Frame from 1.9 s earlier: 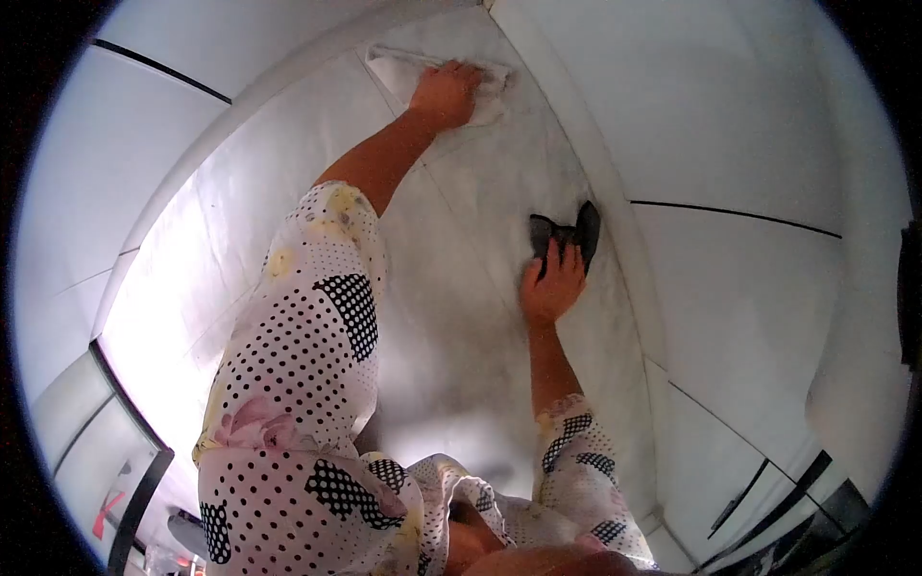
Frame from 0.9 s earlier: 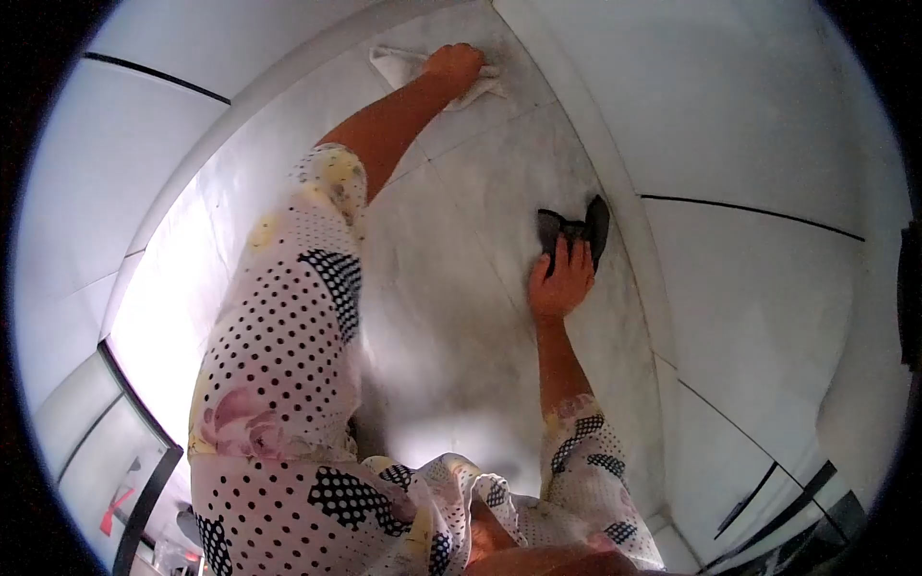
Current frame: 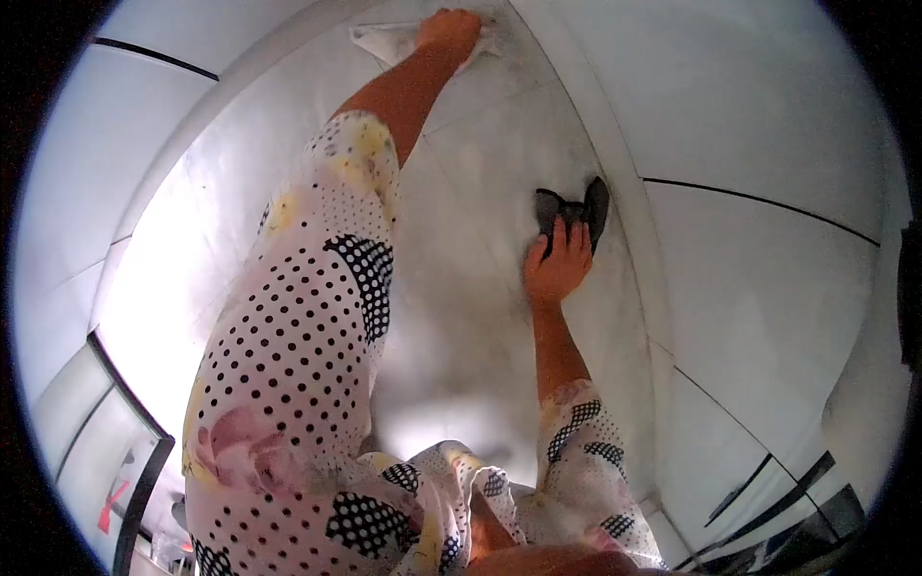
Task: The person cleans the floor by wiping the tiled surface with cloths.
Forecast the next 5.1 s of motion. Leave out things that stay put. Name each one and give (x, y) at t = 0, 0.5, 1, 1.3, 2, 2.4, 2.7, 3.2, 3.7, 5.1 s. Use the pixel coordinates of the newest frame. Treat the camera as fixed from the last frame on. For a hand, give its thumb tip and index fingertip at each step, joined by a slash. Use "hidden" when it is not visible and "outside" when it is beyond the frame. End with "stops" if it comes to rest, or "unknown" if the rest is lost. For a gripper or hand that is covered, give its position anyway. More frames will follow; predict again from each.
white cloth: (418, 42) (408, 80) (428, 58) (427, 68) (428, 79) (428, 76) (426, 79) (425, 82) (426, 81) (383, 246)
dark gray cloth: (571, 216) (577, 217) (576, 217) (577, 217) (577, 214) (576, 215) (573, 216) (576, 215) (576, 215) (594, 218)
left hand: (465, 35)/(462, 30) (446, 111)/(461, 82) (466, 77)/(479, 56) (479, 106)/(462, 99) (477, 70)/(468, 60) (470, 65)/(469, 47) (465, 71)/(470, 47) (464, 77)/(471, 49) (462, 76)/(473, 50) (397, 274)/(431, 267)
right hand: (544, 234)/(562, 217) (552, 237)/(567, 219) (549, 237)/(566, 219) (550, 235)/(567, 219) (549, 235)/(564, 218) (548, 235)/(564, 218) (547, 236)/(564, 219) (550, 236)/(567, 218) (550, 236)/(566, 219) (566, 240)/(582, 224)

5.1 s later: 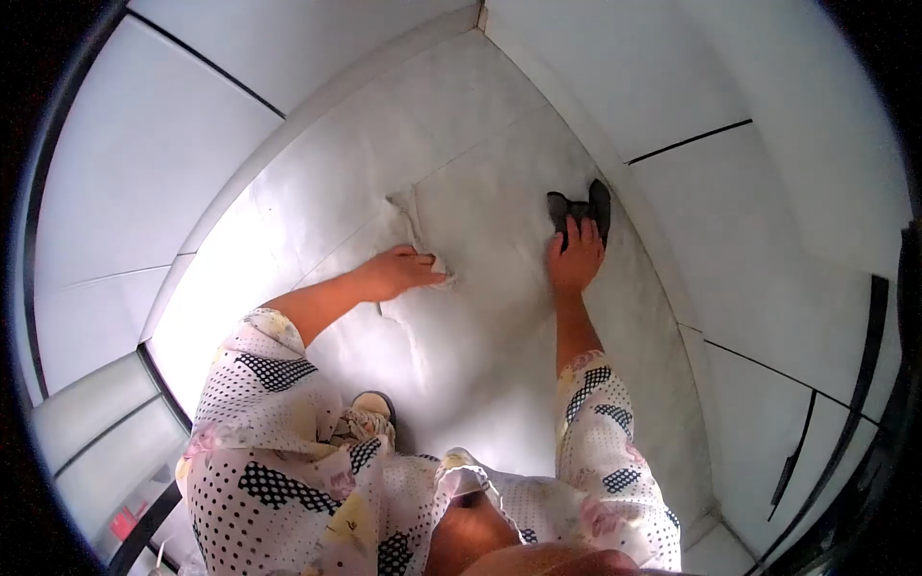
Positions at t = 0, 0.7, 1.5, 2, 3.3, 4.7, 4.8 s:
white cloth: (401, 259) (413, 120) (398, 188) (516, 178) (419, 148) (446, 131) (445, 129)
dark gray cloth: (579, 215) (556, 278) (552, 276) (551, 276) (543, 279) stops
left hand: (415, 283)/(442, 275) (453, 128)/(447, 98) (425, 188)/(432, 160) (560, 203)/(576, 190) (455, 128)/(463, 110) (456, 95)/(452, 89) (457, 92)/(452, 85)
right hand: (558, 239)/(570, 223) (535, 305)/(546, 286) (534, 301)/(543, 283) (529, 302)/(541, 285) stops

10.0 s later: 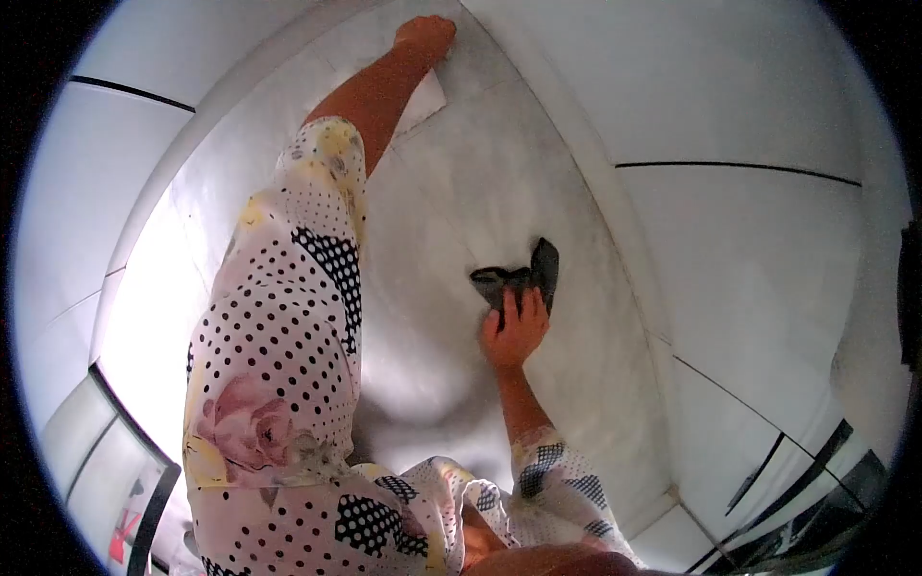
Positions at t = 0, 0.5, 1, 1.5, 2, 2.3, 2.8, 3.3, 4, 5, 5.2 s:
white cloth: (421, 92) (407, 98) (417, 94) (343, 112) (445, 72) (318, 221) (293, 220) (290, 222) (290, 224) (287, 198) (290, 195)
dark gray cloth: (517, 282) (519, 282) (518, 282) (518, 280) (517, 281) (522, 281) (458, 49) (462, 45) (456, 67) (601, 367) (579, 399)
left hand: (437, 42)/(436, 35) (433, 45)/(432, 38) (432, 44)/(432, 38) (393, 125)/(390, 85) (491, 96)/(495, 73) (341, 245)/(361, 217) (319, 250)/(333, 213) (316, 248)/(332, 211) (315, 249)/(331, 212) (298, 202)/(315, 173) (298, 201)/(317, 173)
right hand: (494, 309)/(509, 287) (496, 309)/(509, 288) (495, 310)/(509, 289) (496, 309)/(510, 288) (495, 310)/(508, 291) (502, 304)/(516, 283) (426, 84)/(438, 61) (438, 79)/(446, 58) (441, 81)/(442, 63) (592, 380)/(602, 364) (566, 387)/(581, 381)

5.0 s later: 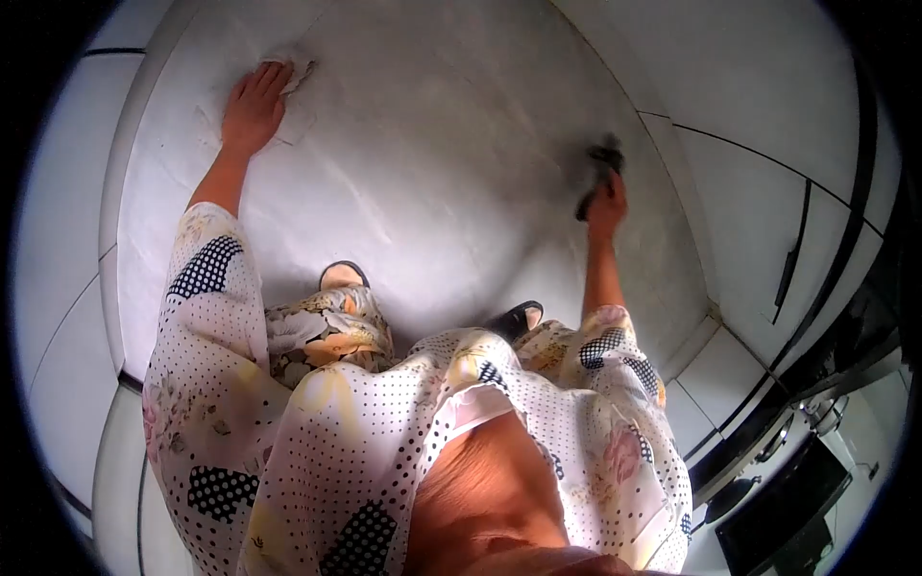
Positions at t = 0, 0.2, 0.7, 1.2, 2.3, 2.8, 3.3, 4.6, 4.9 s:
white cloth: (267, 95) (268, 91) (288, 98) (287, 103) (285, 120) (279, 121) stops
dark gray cloth: (601, 173) (591, 221) (492, 167) (397, 74) outside outside outside outside outside
left hand: (278, 95)/(288, 65) (278, 94)/(290, 65) (299, 99)/(313, 69) (310, 98)/(324, 69) (311, 133)/(308, 98) (307, 134)/(303, 99) stops
right hand: (596, 187)/(601, 171) (575, 210)/(587, 203) (509, 193)/(502, 173) (405, 118)/(395, 101) outside outside outside outside outside

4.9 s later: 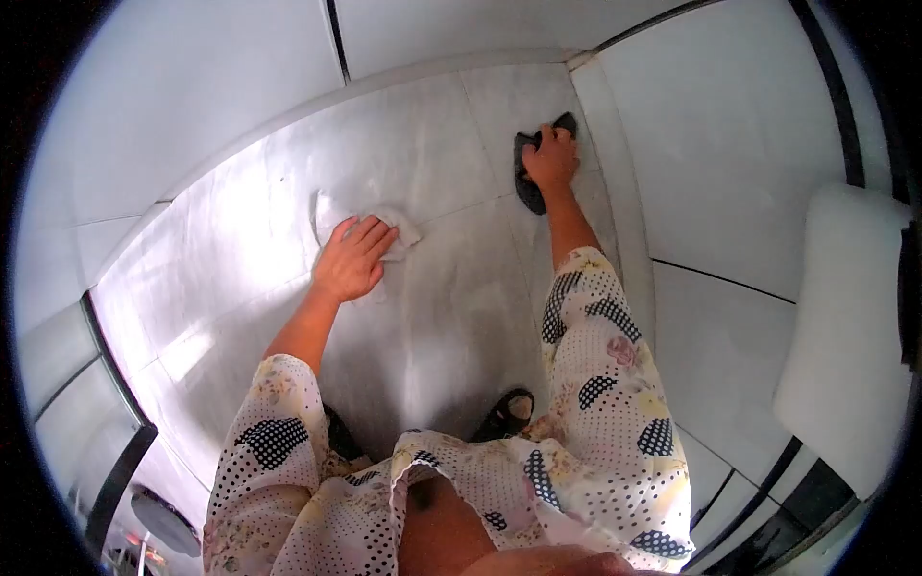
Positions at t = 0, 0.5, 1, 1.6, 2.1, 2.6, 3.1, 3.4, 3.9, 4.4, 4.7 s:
dark gray cloth: (542, 160) (535, 168) (534, 168) (536, 182) (544, 112) (381, 192) (433, 176) (504, 167) (508, 157) (505, 176) (509, 146)
right hand: (527, 148)/(545, 127) (523, 153)/(539, 129) (522, 151)/(539, 128) (536, 168)/(552, 149) (519, 107)/(560, 104) (396, 207)/(388, 180) (445, 212)/(439, 188) (492, 181)/(499, 151) (500, 170)/(508, 140) (500, 187)/(505, 158) (500, 159)/(509, 130)

